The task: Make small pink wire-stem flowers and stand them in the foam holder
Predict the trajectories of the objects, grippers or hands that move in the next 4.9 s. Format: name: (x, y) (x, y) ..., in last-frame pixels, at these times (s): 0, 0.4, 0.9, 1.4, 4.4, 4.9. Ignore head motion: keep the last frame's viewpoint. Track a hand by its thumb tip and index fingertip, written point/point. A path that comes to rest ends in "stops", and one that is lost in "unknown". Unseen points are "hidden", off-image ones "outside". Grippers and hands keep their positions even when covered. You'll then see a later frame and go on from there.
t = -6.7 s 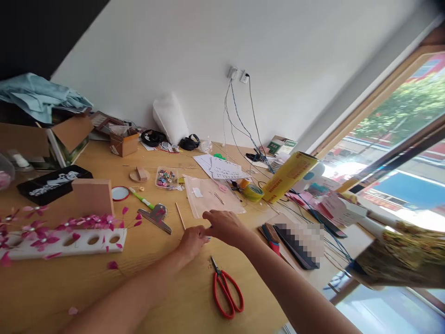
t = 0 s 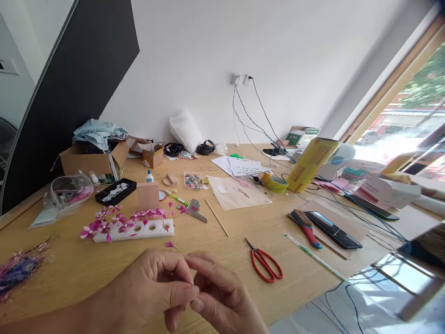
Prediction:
thin stem wire: (194, 289) (202, 298) (199, 274) (239, 252) hidden hidden
left hand: (194, 287)/(183, 292) (205, 309)/(193, 322) (185, 295)/(170, 309) (168, 320)/(155, 333) unknown
right hand: (196, 302)/(189, 263) (206, 289)/(202, 293) (221, 243)/(222, 248) (245, 239)/(244, 242) (341, 211)/(342, 210) unknown

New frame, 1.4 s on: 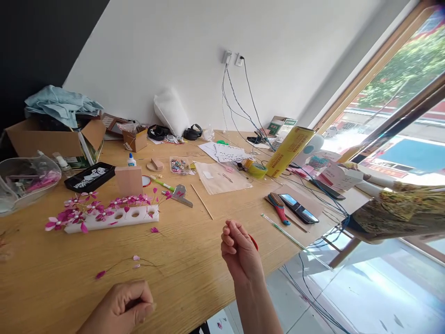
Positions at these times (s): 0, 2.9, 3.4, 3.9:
right hand: (231, 222)/(229, 224) (308, 192)/(309, 191) unknown

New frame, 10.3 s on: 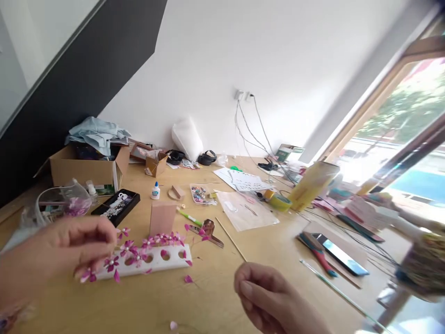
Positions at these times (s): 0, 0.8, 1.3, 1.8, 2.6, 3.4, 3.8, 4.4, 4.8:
thin stem wire: hidden outside (231, 304) (223, 302) outside hidden hidden hidden (250, 317)
small white pearl bead: hidden hidden hidden hidden hidden hidden (148, 298) (210, 295) (224, 303)
left hand: (116, 243)/(112, 245) outside/(239, 318) (243, 305)/(235, 310) (221, 290)/(213, 311) (253, 331)/outside (195, 303)/(172, 284) (159, 292)/(147, 302) (216, 295)/(206, 284) (228, 303)/(217, 298)
right hand: (232, 282)/(238, 297) outside (234, 315)/(231, 332) (254, 322)/outside (248, 331)/outside unknown

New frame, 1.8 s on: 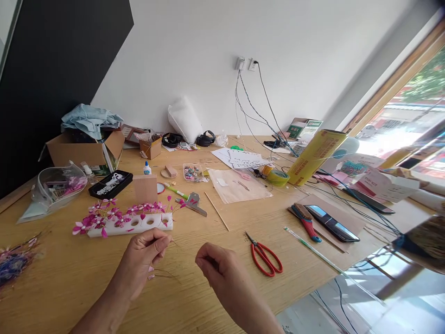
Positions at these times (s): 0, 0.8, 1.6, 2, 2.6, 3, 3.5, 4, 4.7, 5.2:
thin stem wire: (175, 244) (186, 262) hidden hidden hidden (166, 239) (159, 239) stops
small white pearl bead: hidden hidden hidden (100, 232) (148, 231) (155, 234) (149, 236) stops
left hand: (172, 235)/(167, 251) (187, 258)/(192, 271) (133, 234)/(124, 226) (106, 227)/(102, 236) (149, 229)/(149, 225) (155, 233)/(153, 233) (149, 231)/(150, 233) (147, 230)/(144, 234) (147, 232)/(147, 235) (149, 235)/(148, 237)
right hand: (201, 259)/(199, 272) (187, 260)/(190, 274) unknown

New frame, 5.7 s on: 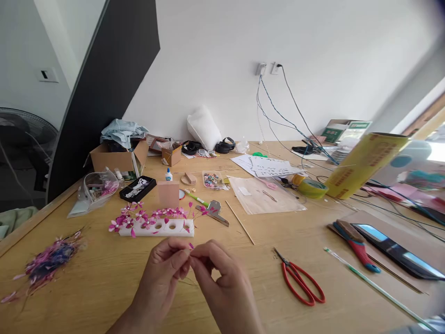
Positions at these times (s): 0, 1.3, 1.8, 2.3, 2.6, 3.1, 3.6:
thin stem wire: (190, 254) hidden (221, 278) (228, 255) (226, 247) (223, 243) (216, 240)
small white pearl bead: hidden hidden (221, 279) (226, 254) (223, 244) (220, 238) (214, 228)
left hand: (188, 249)/(186, 253) (147, 265)/(146, 270) (224, 278)/(229, 285) (228, 257)/(225, 261) (228, 248)/(221, 257) (222, 239)/(218, 252) (216, 231)/(213, 234)
right hand: (192, 258)/(188, 267) (234, 273)/(227, 279) (219, 275)/(213, 283) (228, 254)/(230, 258) (228, 243)/(230, 250) (228, 239)/(225, 247) (220, 247)/(218, 256)

